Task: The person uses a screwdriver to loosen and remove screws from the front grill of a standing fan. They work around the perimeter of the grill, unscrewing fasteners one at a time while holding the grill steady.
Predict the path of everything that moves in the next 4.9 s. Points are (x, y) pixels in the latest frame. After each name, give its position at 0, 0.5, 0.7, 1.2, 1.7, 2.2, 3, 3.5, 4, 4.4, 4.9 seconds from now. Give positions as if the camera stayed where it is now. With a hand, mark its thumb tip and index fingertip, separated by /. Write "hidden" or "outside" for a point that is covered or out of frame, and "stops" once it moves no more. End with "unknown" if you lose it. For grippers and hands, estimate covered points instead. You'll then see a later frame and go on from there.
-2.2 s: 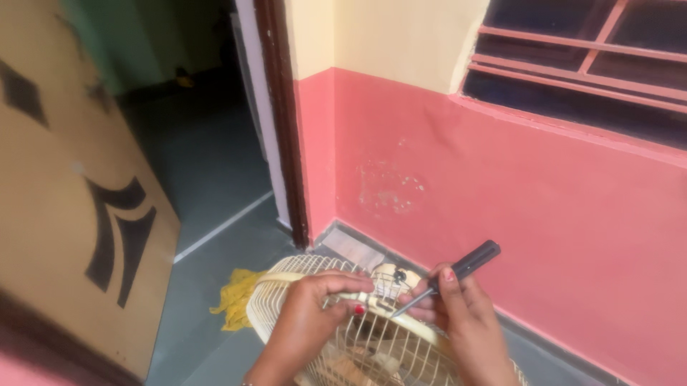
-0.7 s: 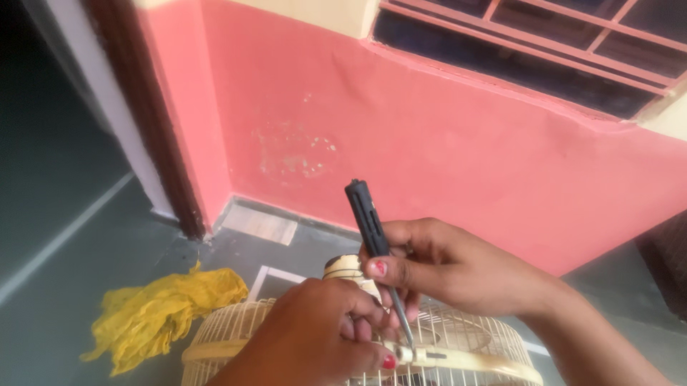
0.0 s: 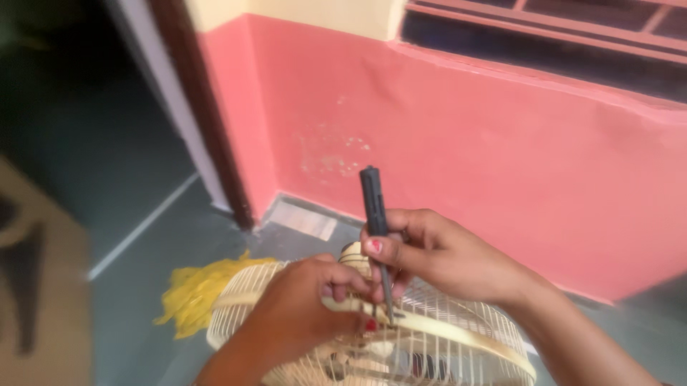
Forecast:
black-handled screwdriver: (379, 238) (419, 223) (425, 236) (396, 265) (393, 258) (383, 219) (348, 214) (340, 216) (332, 229) (334, 219) (327, 219)
left hand: (374, 331)/(372, 299) (394, 307)/(397, 286) (391, 297)/(390, 277) (365, 304)/(348, 265) (356, 290)/(357, 267) (366, 275)/(362, 269) (378, 309)/(355, 290) (411, 296)/(286, 301) (413, 292)/(358, 284) (411, 287)/(344, 281) (399, 280)/(293, 282)
right hand: (370, 242)/(364, 261) (407, 226)/(404, 245) (401, 253)/(402, 265) (415, 270)/(406, 277) (417, 266)/(405, 270) (388, 221)/(388, 242) (352, 207)/(333, 207) (334, 210)/(321, 212) (327, 223)/(324, 235) (333, 218)/(327, 222) (331, 226)/(323, 222)

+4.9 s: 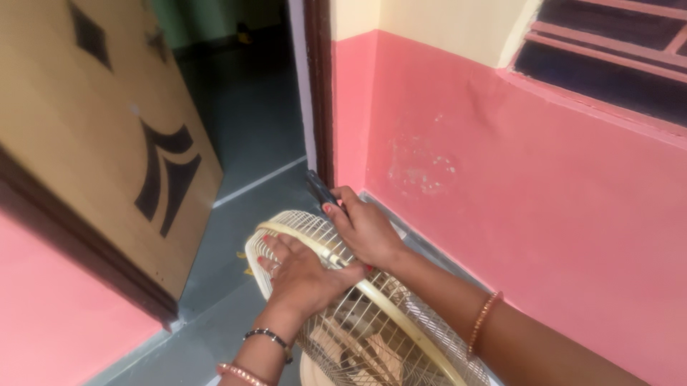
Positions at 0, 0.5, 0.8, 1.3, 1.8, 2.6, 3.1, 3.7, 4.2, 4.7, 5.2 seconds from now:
black-handled screwdriver: (331, 202) (332, 205) (329, 202) (343, 212) (329, 240) (275, 236) (268, 235) (265, 223) (262, 258) (232, 254) (242, 241)
left hand: (367, 271)/(292, 241) (365, 274)/(280, 236) (364, 274)/(278, 235) (368, 285)/(298, 244) (369, 306)/(283, 260) (363, 315)/(267, 257) (354, 291)/(257, 285) (312, 299)/(287, 327) (312, 279)/(299, 307) (318, 255)/(271, 292) (307, 273)/(275, 289)
right hand: (328, 206)/(330, 204) (326, 207)/(330, 205) (325, 207)/(328, 207) (343, 217)/(344, 212) (325, 242)/(325, 238) (275, 241)/(271, 250) (268, 233)/(266, 248) (258, 207)/(261, 233) (264, 245)/(259, 265) (235, 261)/(241, 260) (246, 250)/(251, 256)

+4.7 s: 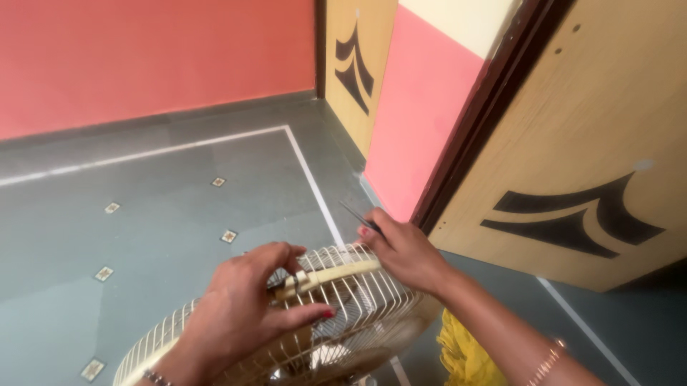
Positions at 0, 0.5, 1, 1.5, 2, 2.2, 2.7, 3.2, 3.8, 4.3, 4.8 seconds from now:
black-handled screwdriver: (372, 227) (389, 238) (395, 249) (371, 267) (364, 266) (361, 265) (357, 251) (361, 253) (360, 247) (369, 276) (365, 248)
left hand: (327, 309)/(302, 249) (303, 286)/(304, 253) (307, 282)/(314, 251) (302, 271)/(297, 256) (298, 273)/(291, 262) (300, 274)/(299, 261) (302, 275)/(310, 249) (303, 273)/(304, 251) (297, 280)/(297, 262) (300, 287)/(300, 271) (301, 286)/(302, 271)
right hand: (361, 228)/(370, 239) (375, 240)/(376, 251) (380, 252)/(378, 260) (366, 269)/(348, 256) (362, 271)/(342, 260) (362, 274)/(342, 261) (339, 270)/(333, 253) (342, 263)/(349, 276) (327, 266)/(343, 267) (333, 271)/(336, 295) (321, 260)/(335, 259)

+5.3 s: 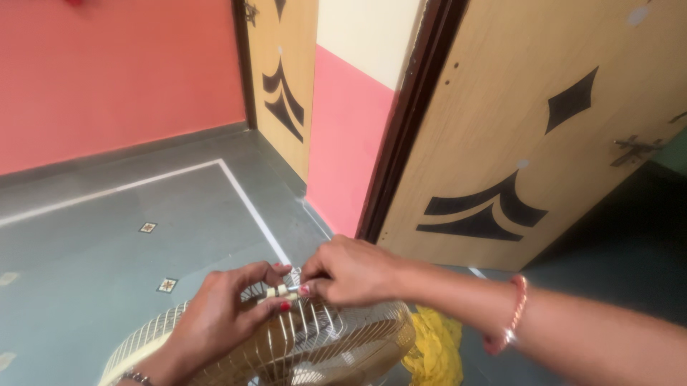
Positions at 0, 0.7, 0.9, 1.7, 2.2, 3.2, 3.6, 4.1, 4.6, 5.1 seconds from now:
black-handled screwdriver: (338, 277) (342, 264) (343, 252) (344, 286) (336, 271) (337, 275) (347, 268) (355, 274) (342, 263) (341, 271)
left hand: (286, 300)/(282, 285) (283, 301)/(281, 290) (286, 299)/(286, 286) (292, 312)/(287, 297) (270, 298)/(273, 294) (303, 361)/(283, 258) (292, 343)/(283, 263) (283, 345)/(292, 263) (287, 334)/(291, 260) (273, 293)/(296, 281)
right hand: (310, 288)/(309, 296) (312, 281)/(318, 282) (299, 278)/(308, 266) (300, 298)/(312, 313) (307, 292)/(318, 284) (314, 306)/(313, 278) (308, 307)/(323, 267) (306, 313)/(334, 274) (302, 311)/(327, 265) (329, 284)/(320, 280)

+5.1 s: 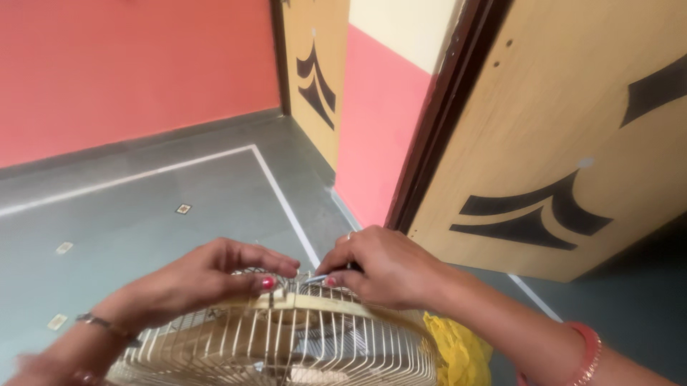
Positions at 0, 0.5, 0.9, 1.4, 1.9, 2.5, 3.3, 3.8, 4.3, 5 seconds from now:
black-handled screwdriver: (349, 269) (345, 283) (347, 281) (361, 277) (347, 283) (343, 284) (258, 251) (218, 264) (211, 272) (189, 292)
left hand: (270, 288)/(298, 276) (277, 288)/(275, 306) (283, 283)/(271, 307) (272, 248)/(298, 266) (273, 245)/(301, 268) (262, 263)/(285, 268) (245, 229)/(273, 234) (235, 234)/(265, 234) (230, 257)/(249, 251) (234, 287)/(245, 290)
right hand: (334, 283)/(324, 276) (331, 294)/(318, 292) (323, 290)/(321, 294) (326, 282)/(338, 285) (322, 292)/(324, 302) (314, 299)/(319, 305) (240, 210)/(244, 227) (231, 222)/(237, 233) (240, 257)/(250, 259) (281, 307)/(283, 297)

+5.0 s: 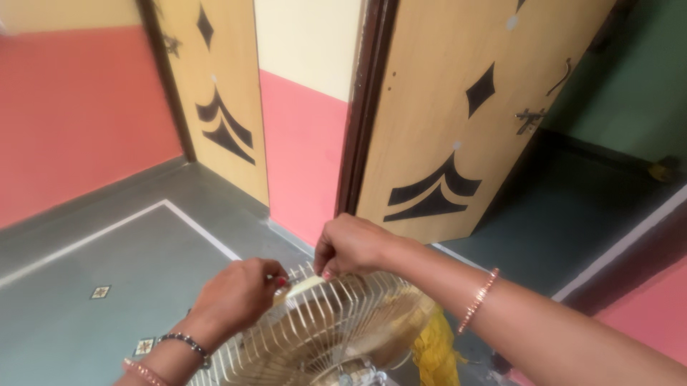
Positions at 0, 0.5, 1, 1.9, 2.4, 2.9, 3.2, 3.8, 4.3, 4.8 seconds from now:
black-handled screwdriver: (242, 297) (251, 299) (253, 300) (253, 298) (252, 299) (253, 295) (254, 291) (255, 292) (250, 285) (246, 292)
left hand: (280, 279)/(285, 282) (289, 280)/(292, 278) (289, 279)/(290, 278) (287, 280)/(292, 281) (282, 281)/(290, 281) (301, 283)/(295, 283) (300, 280)/(290, 293) (298, 282)/(288, 304) (303, 282)/(288, 288) (303, 285)/(287, 297)

